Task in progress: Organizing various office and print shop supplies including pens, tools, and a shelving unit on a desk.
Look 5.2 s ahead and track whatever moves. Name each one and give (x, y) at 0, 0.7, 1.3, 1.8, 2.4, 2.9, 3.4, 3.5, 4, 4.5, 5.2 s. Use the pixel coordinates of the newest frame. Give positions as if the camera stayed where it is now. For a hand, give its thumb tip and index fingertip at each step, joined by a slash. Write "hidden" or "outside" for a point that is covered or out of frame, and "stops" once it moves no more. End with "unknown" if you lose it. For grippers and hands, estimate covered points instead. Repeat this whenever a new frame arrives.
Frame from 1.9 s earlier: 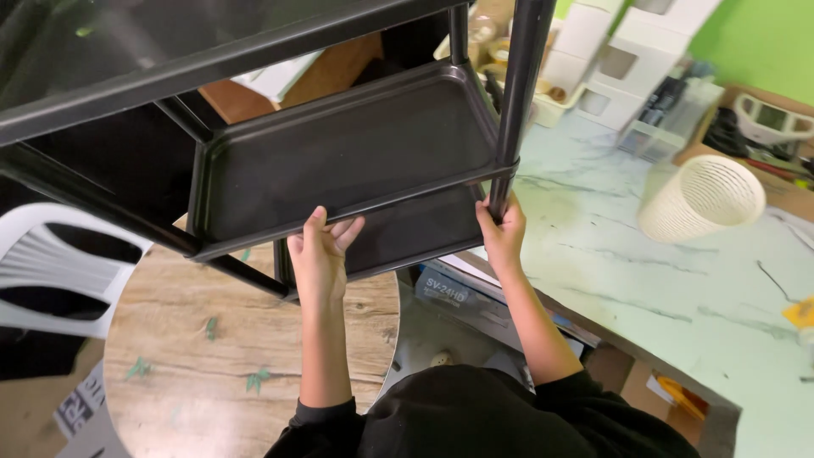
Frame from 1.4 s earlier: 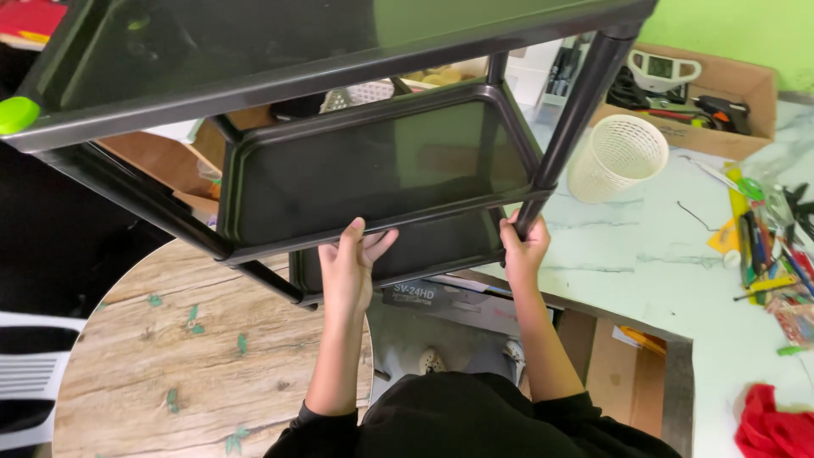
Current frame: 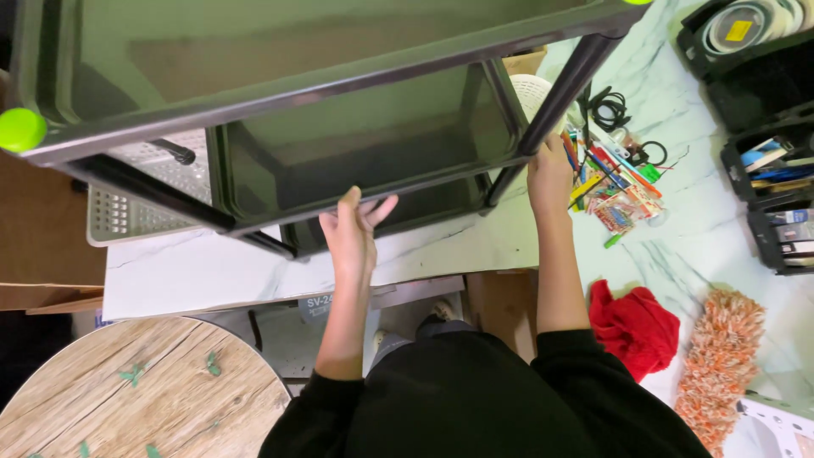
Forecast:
black plastic tiered shelf rack: (366, 142) (374, 86) (361, 120) stops
red cloth: (632, 328) (632, 328) (632, 328) (688, 368) (687, 373) (703, 379) (684, 370) stops
small colorful printed packet: (621, 210) (621, 210) (621, 210) (621, 210) (616, 234) (623, 259) (637, 267) (642, 266) (649, 321) stops
bunch of assorted pens and pencils: (604, 176) (604, 176) (604, 176) (604, 176) (604, 176) (604, 176) (604, 176) (604, 176) (616, 177) (625, 194) (658, 250)
left hand: (354, 187)/(354, 200) (352, 136)/(365, 137) (499, 215)/(507, 217) (608, 267)/(611, 270) (635, 273)/(648, 254) (644, 296)/(672, 271) (646, 267)/(665, 248) (636, 245)/(648, 225) (593, 198)/(585, 161) (602, 211)/(598, 175) (617, 254)/(625, 223)
right hand: (535, 153)/(532, 144) (535, 141)/(542, 121) (580, 236)/(601, 207) (610, 342)/(636, 307) (684, 344)/(703, 327) (672, 351)/(676, 335) (662, 292)/(695, 267) (652, 278)/(679, 251) (604, 188)/(627, 161) (622, 202)/(644, 182) (659, 255)/(685, 234)

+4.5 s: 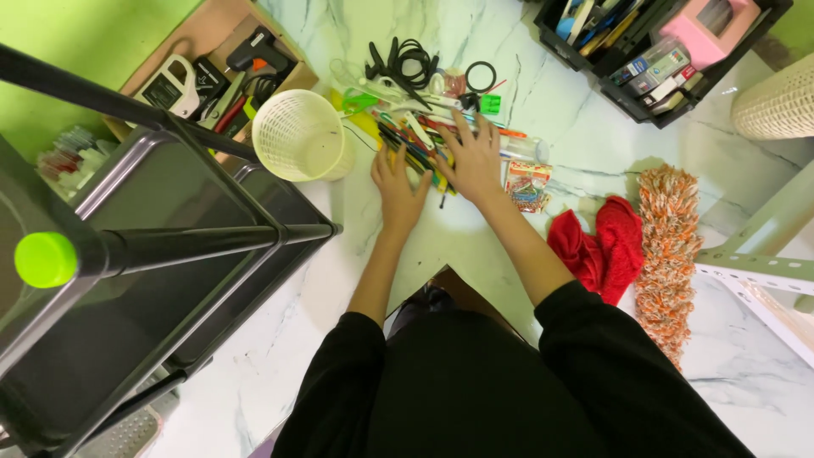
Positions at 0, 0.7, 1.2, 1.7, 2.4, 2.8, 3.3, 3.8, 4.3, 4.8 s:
cream mesh pen cup: (304, 136) (304, 136) (304, 136) (304, 136) (285, 180) (310, 165) (379, 140) (355, 120) stops
bunch of assorted pens and pencils: (435, 146) (498, 174) (484, 174) stops
slim white craft knife: hidden hidden hidden hidden hidden hidden (454, 119) (482, 136) (384, 162) (353, 153)
left hand: (429, 174)/(401, 147) (468, 203)/(454, 172) (398, 188)/(393, 176) (354, 175)/(366, 168) (346, 189)/(275, 208) (364, 183)/(302, 187) (405, 184)/(355, 163) (430, 215)/(437, 196) (345, 163)/(342, 150) (325, 177)/(327, 168)
right hand: (437, 156)/(440, 126) (498, 182)/(503, 151) (396, 184)/(389, 163) (402, 171)/(396, 163) (311, 154)/(293, 137) (360, 140)/(356, 134) (462, 123)/(470, 120) (533, 143)/(522, 150) (432, 153)/(423, 128) (400, 155)/(389, 140)

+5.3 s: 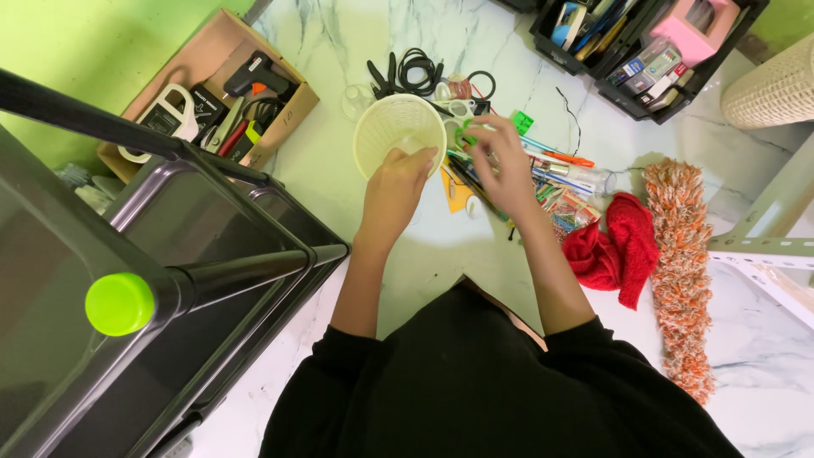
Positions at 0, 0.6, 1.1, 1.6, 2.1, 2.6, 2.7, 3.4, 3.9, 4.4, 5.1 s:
slim white craft knife: (417, 158) (420, 171) (415, 175) (408, 178) (417, 174) hidden hidden hidden hidden hidden hidden
white scissors: (458, 106) (468, 114) (477, 112) (415, 159) (401, 148) (374, 145) stops
teal and white pen: (539, 146) (539, 146) (539, 146) (539, 146) (539, 146) (511, 111) (507, 101) (410, 160) (392, 176) stops
white marker with green tip: hidden hidden hidden hidden hidden hidden hidden (520, 143) (520, 143) (514, 148) (485, 158)
left hand: (429, 166)/(434, 150) (438, 183)/(433, 148) (427, 180)/(421, 158) (423, 179)/(410, 152) (424, 182)/(420, 167) (427, 182)/(384, 133) (421, 182)/(376, 135) (416, 187)/(367, 150) (412, 190)/(358, 154) (413, 198)/(371, 176) (459, 174)/(445, 139)
right hand: (472, 153)/(465, 136) (487, 130)/(487, 121) (464, 121)/(467, 110) (419, 167)/(420, 155) (498, 113)/(495, 106) (500, 107)/(501, 103) (496, 98)/(502, 88) (417, 164)/(416, 150) (413, 163)/(407, 151) (523, 149)/(522, 142) (500, 161)/(508, 147)

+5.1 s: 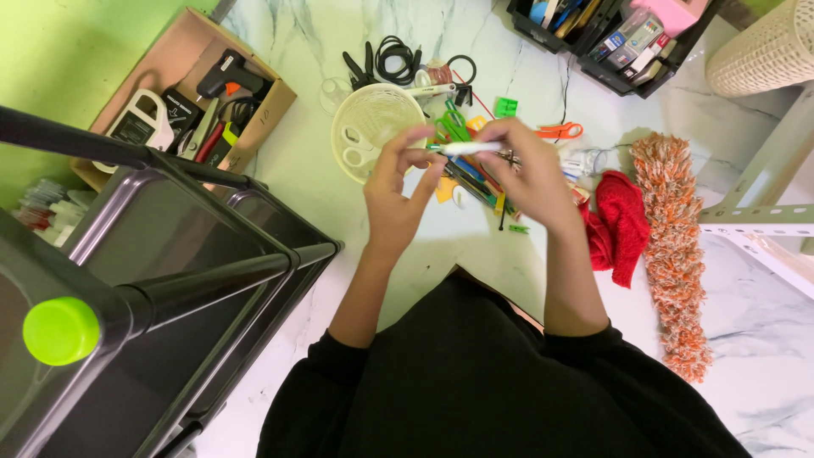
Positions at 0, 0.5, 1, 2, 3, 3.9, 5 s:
cream mesh pen cup: (376, 131) (376, 131) (376, 131) (365, 134) (370, 134) (372, 125) (363, 143)
white marker with green tip: (468, 148) (380, 158) (363, 164) stops
white-handled palette knife: (430, 90) (430, 90) (430, 90) (419, 98) (415, 37) (347, 121) (297, 153)
left hand: (440, 165)/(423, 130) (371, 162)/(358, 150) (356, 167)/(344, 158) (336, 152)/(317, 137) (338, 150)/(325, 137) (347, 158)/(319, 129) (339, 173)/(326, 157)
right hand: (482, 149)/(490, 135) (390, 170)/(385, 137) (403, 178)/(394, 153) (395, 125)/(396, 119) (441, 99)/(441, 79) (366, 131)/(367, 122) (390, 202)/(390, 110)

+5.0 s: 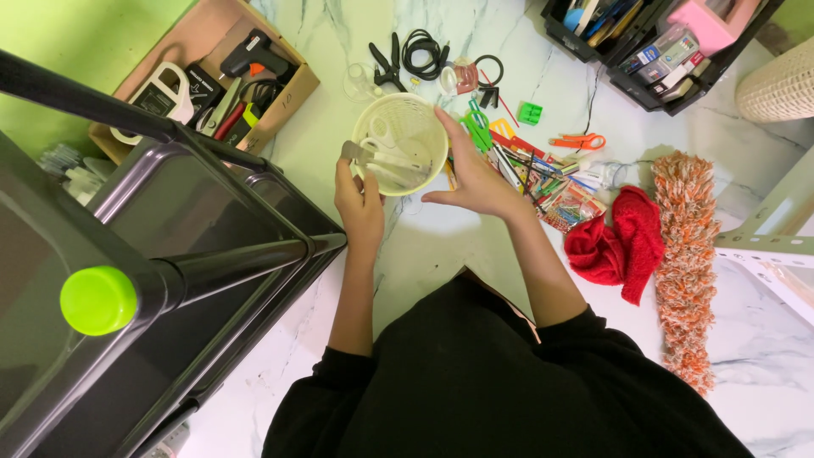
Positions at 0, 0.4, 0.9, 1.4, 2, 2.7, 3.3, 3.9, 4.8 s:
cream mesh pen cup: (399, 144) (366, 136) (353, 126) (353, 126) (353, 126) (359, 110) (355, 126) (359, 125) (366, 131)
yellow ruler: hidden (423, 114) (423, 114) (417, 114) (451, 105) (459, 62) (368, 76) stops
black bar clamp: (388, 67) (388, 67) (388, 67) (388, 67) (388, 67) (388, 67) (388, 67) (406, 87) (426, 134)
coiled black cable: (424, 55) (424, 55) (424, 55) (424, 55) (424, 55) (424, 55) (437, 66) (444, 72) (452, 113)
left hand: (371, 172)/(359, 155) (344, 174)/(319, 154) (343, 176)/(315, 162) (413, 197)/(410, 186) (449, 177)/(438, 145) (398, 143)/(366, 109) (402, 147)/(388, 131) (392, 143)/(387, 123) (341, 263)/(341, 253)
right hand: (422, 205)/(432, 113) (413, 194)/(415, 146) (441, 159)/(436, 146) (436, 126)/(438, 123) (460, 99)/(466, 90) (440, 71)/(444, 61) (383, 41)/(377, 26) (403, 86)/(396, 73) (349, 256)/(328, 229)

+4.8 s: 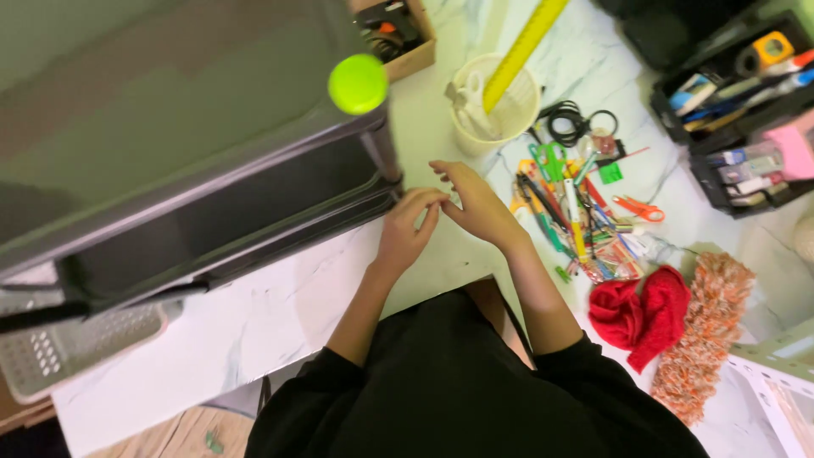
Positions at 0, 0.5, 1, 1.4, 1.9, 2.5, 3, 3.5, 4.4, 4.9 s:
black plastic tiered shelf rack: (216, 204) (218, 208) (226, 221) (232, 221) (239, 197) (365, 302) outside outside outside outside
left hand: (436, 204)/(443, 196) (320, 247)/(342, 248) (309, 255)/(309, 244) (309, 259)/(312, 252) (312, 275)/(309, 264) (387, 361)/(394, 337) outside outside outside outside
right hand: (439, 203)/(433, 169) (381, 214)/(388, 205) (388, 223)/(395, 217) (390, 239)/(397, 229) (404, 252)/(412, 257) (506, 378)/(513, 388) outside outside outside outside

